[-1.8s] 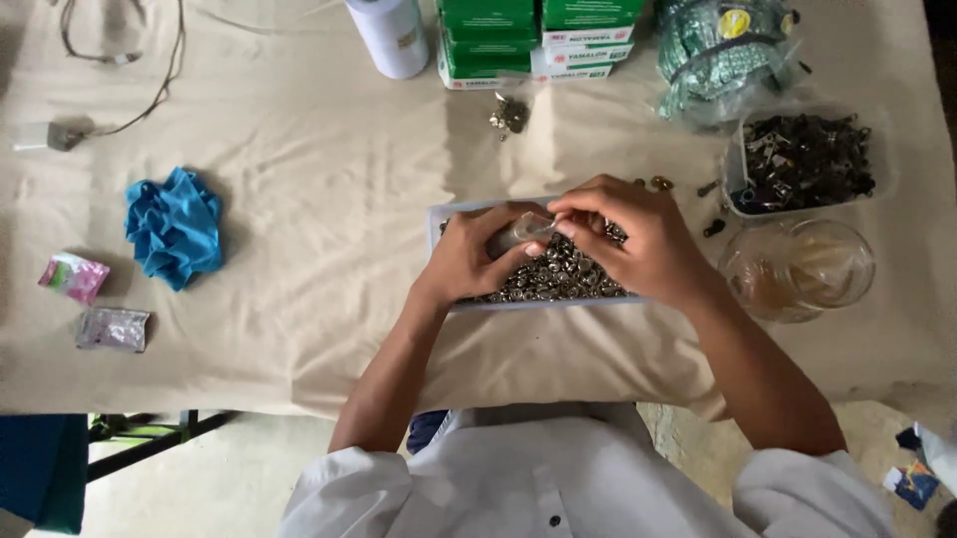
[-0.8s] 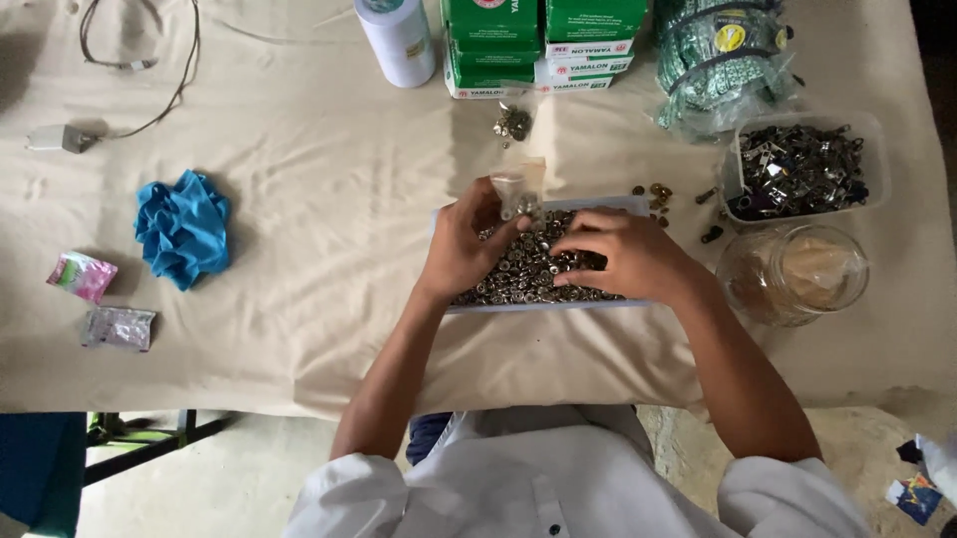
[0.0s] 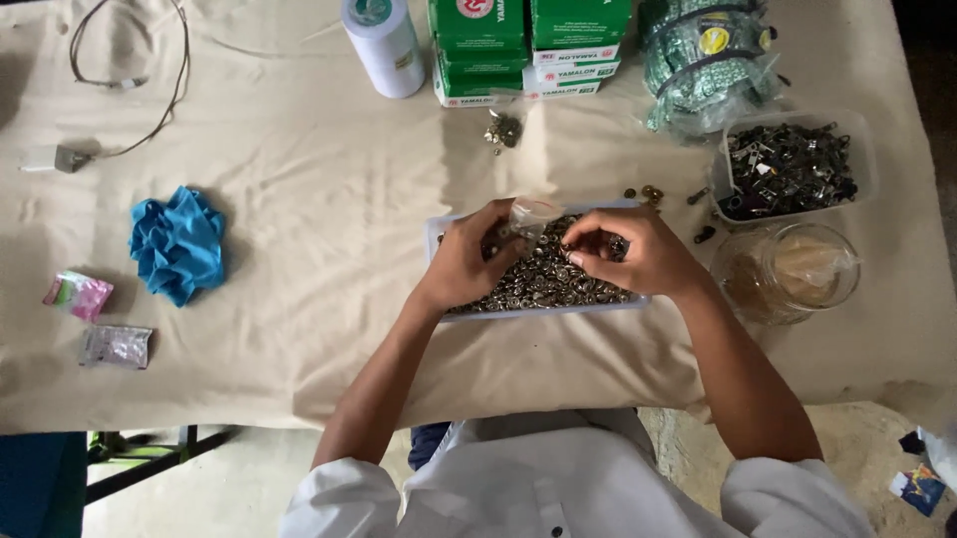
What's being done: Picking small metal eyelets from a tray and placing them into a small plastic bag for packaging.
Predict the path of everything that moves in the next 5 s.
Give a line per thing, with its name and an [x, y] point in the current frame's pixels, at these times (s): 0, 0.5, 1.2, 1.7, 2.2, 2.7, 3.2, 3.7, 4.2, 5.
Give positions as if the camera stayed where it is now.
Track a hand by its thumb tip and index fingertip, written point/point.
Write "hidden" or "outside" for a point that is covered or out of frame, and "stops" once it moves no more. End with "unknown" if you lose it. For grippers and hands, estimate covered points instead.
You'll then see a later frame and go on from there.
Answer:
small clear plastic zip bag: [528, 220] [525, 235] [528, 246] [525, 246] [523, 243] [520, 227] [518, 231] [505, 220] [498, 212] [500, 213]
left hand: [525, 242]/[529, 210] [534, 256]/[532, 217] [539, 265]/[537, 234] [539, 270]/[537, 233] [520, 272]/[525, 247] [516, 248]/[513, 235] [537, 266]/[518, 239] [530, 247]/[512, 227] [522, 238]/[498, 238] [517, 232]/[489, 239]
right hand: [573, 264]/[568, 248] [566, 253]/[554, 245] [564, 251]/[563, 243] [572, 252]/[564, 247] [564, 243]/[551, 236] [578, 236]/[568, 225] [560, 263]/[578, 229] [555, 272]/[565, 238] [559, 259]/[548, 235] [553, 256]/[538, 241]

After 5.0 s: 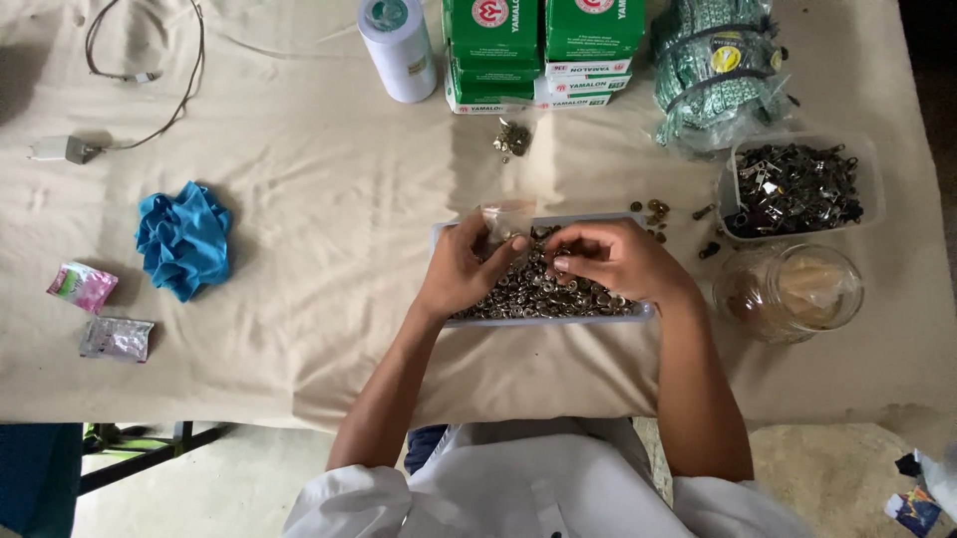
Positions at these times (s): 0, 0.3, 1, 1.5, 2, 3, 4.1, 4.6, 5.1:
small clear plastic zip bag: [508, 221] [514, 227] [521, 236] [523, 236] [525, 238] [511, 222] [514, 226] [505, 225] [521, 230]
left hand: [524, 240]/[497, 246] [526, 249]/[520, 219] [527, 250]/[525, 233] [529, 252]/[525, 233] [530, 249]/[534, 243] [527, 252]/[522, 222] [532, 250]/[526, 225] [527, 244]/[525, 209] [527, 251]/[517, 243]
right hand: [559, 265]/[545, 251] [560, 263]/[547, 254] [559, 256]/[549, 241] [556, 268]/[542, 246] [572, 246]/[562, 238] [545, 262]/[530, 243] [547, 257]/[539, 248] [560, 254]/[552, 253] [568, 251]/[555, 251]

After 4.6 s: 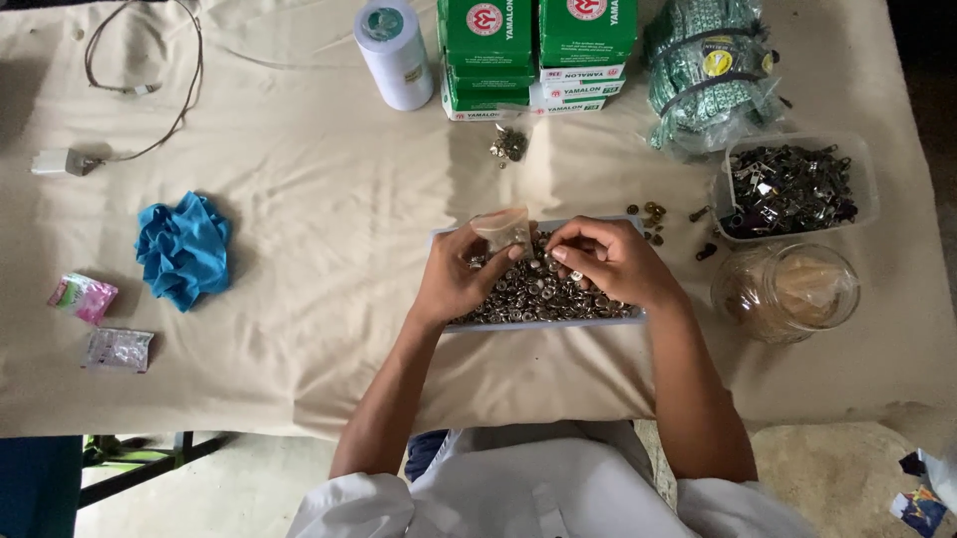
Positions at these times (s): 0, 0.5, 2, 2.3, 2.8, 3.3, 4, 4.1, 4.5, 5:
small clear plastic zip bag: [502, 230] [518, 235] [518, 242] [518, 242] [518, 240] [530, 248] [537, 251] [536, 250] [536, 242] [504, 229]
left hand: [525, 249]/[522, 215] [525, 256]/[515, 248] [524, 253]/[528, 236] [526, 257]/[529, 233] [523, 250]/[534, 230] [535, 272]/[527, 249] [537, 280]/[543, 243] [539, 283]/[543, 239] [540, 273]/[529, 267] [523, 246]/[512, 232]
right hand: [558, 259]/[550, 257] [566, 256]/[552, 255] [556, 261]/[543, 251] [553, 262]/[551, 238] [543, 256]/[537, 237] [575, 231]/[573, 218] [571, 252]/[565, 237] [567, 262]/[562, 239] [575, 237]/[565, 222] [534, 270]/[519, 251]

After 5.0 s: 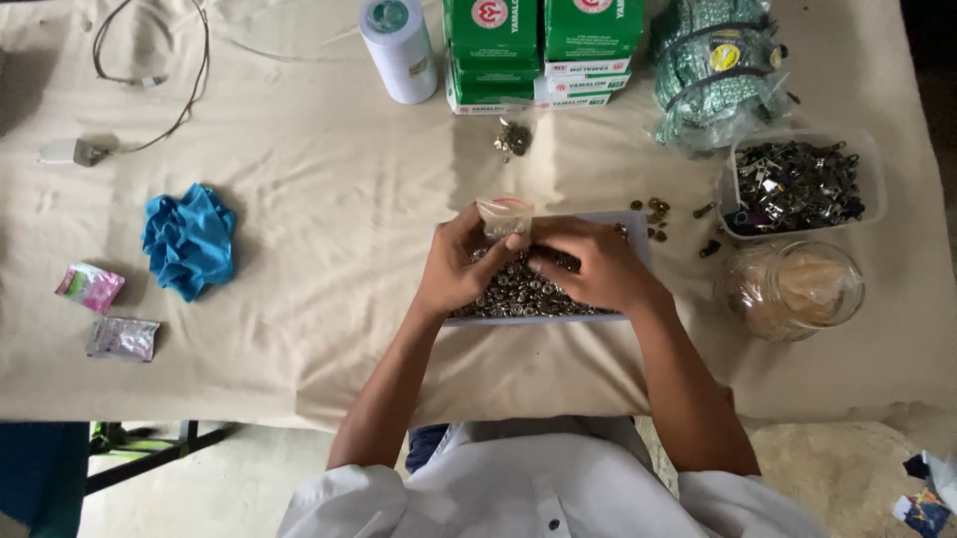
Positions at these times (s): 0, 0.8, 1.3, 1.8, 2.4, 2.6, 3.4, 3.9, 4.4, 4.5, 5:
small clear plastic zip bag: [505, 221] [509, 219] [506, 217] [513, 218] [512, 213] [514, 209] [506, 204] [505, 202] [512, 229] [513, 235] [518, 255]
left hand: [524, 238]/[513, 224] [524, 230]/[512, 230] [522, 229]/[511, 232] [541, 247]/[502, 248] [533, 235]/[513, 241] [534, 233]/[513, 239] [516, 225]/[508, 227] [514, 219]/[496, 234] [525, 249]/[522, 225] [536, 256]/[528, 220] [536, 261]/[543, 242]
right hand: [534, 262]/[520, 243] [535, 259]/[524, 250] [546, 251]/[536, 242] [569, 236]/[551, 229] [572, 223]/[553, 212] [572, 234]/[549, 217] [550, 252]/[540, 241] [549, 247]/[546, 228] [546, 247]/[537, 228] [546, 249]/[537, 230] [550, 256]/[549, 240]

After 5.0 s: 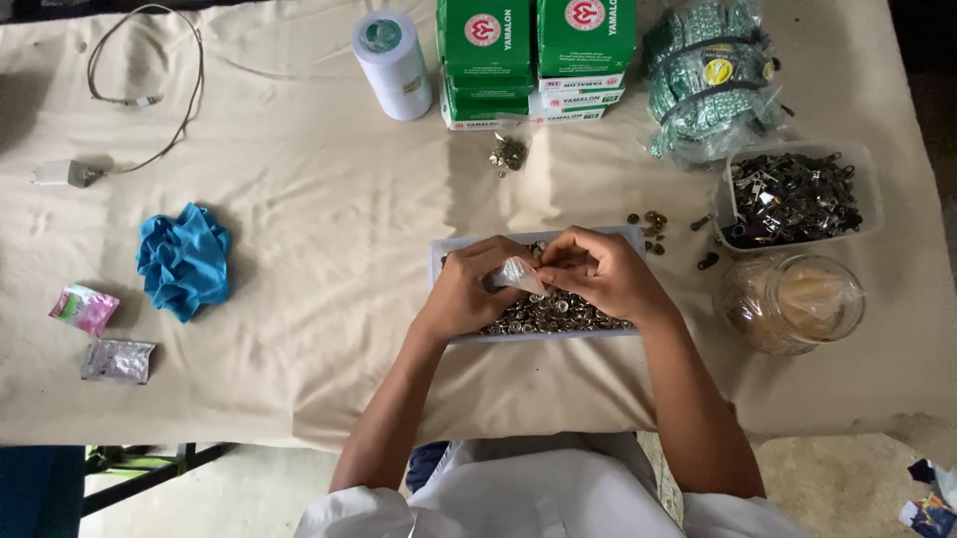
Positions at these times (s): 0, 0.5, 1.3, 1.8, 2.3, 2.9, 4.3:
small clear plastic zip bag: [516, 276] [518, 284] [516, 291] [515, 284] [518, 281] [518, 281] [507, 239]
left hand: [534, 283]/[540, 264] [519, 291]/[536, 272] [525, 293]/[534, 280] [524, 285]/[536, 265] [537, 289]/[523, 263] [540, 298]/[527, 263] [520, 261]/[513, 232]
right hand: [547, 277]/[547, 260] [543, 279]/[540, 266] [544, 285]/[542, 275] [544, 278]/[545, 261] [554, 291]/[551, 279] [542, 300]/[533, 287] [526, 300]/[512, 274]

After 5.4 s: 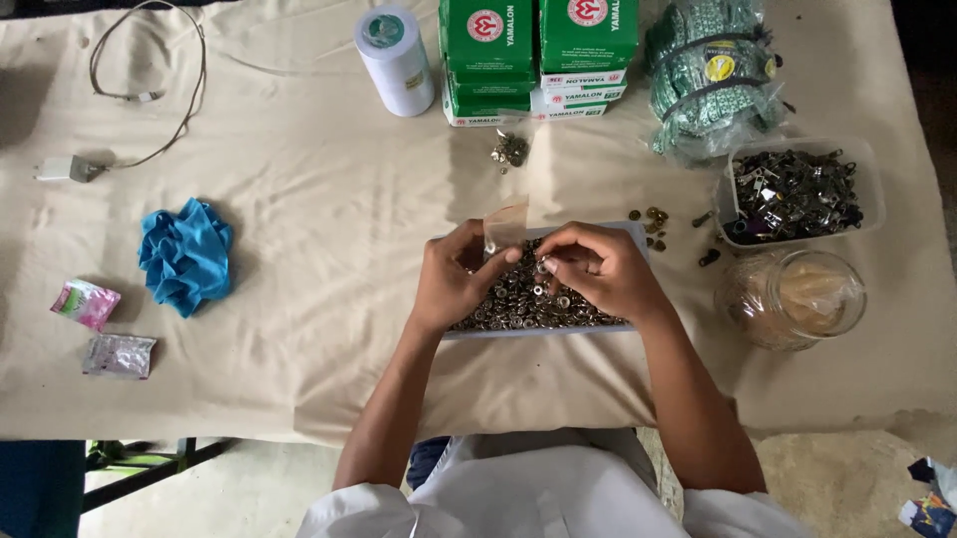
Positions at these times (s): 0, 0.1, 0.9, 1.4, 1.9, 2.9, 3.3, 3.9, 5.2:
small clear plastic zip bag: [504, 229] [507, 231] [507, 251] [524, 258] [529, 263] [511, 228] [507, 230] [498, 223] [507, 230]
left hand: [517, 253]/[505, 246] [516, 251]/[509, 240] [526, 261]/[519, 235] [536, 271]/[533, 252] [543, 276]/[534, 283] [540, 259]/[516, 237] [538, 252]/[520, 231] [519, 239]/[514, 209] [525, 252]/[513, 216]
right hand: [554, 270]/[543, 257] [552, 270]/[539, 257] [545, 274]/[532, 256] [557, 249]/[554, 235] [556, 258]/[548, 250] [518, 313]/[513, 279] [529, 281]/[521, 267] [553, 259]/[544, 249] [561, 255]/[542, 239]

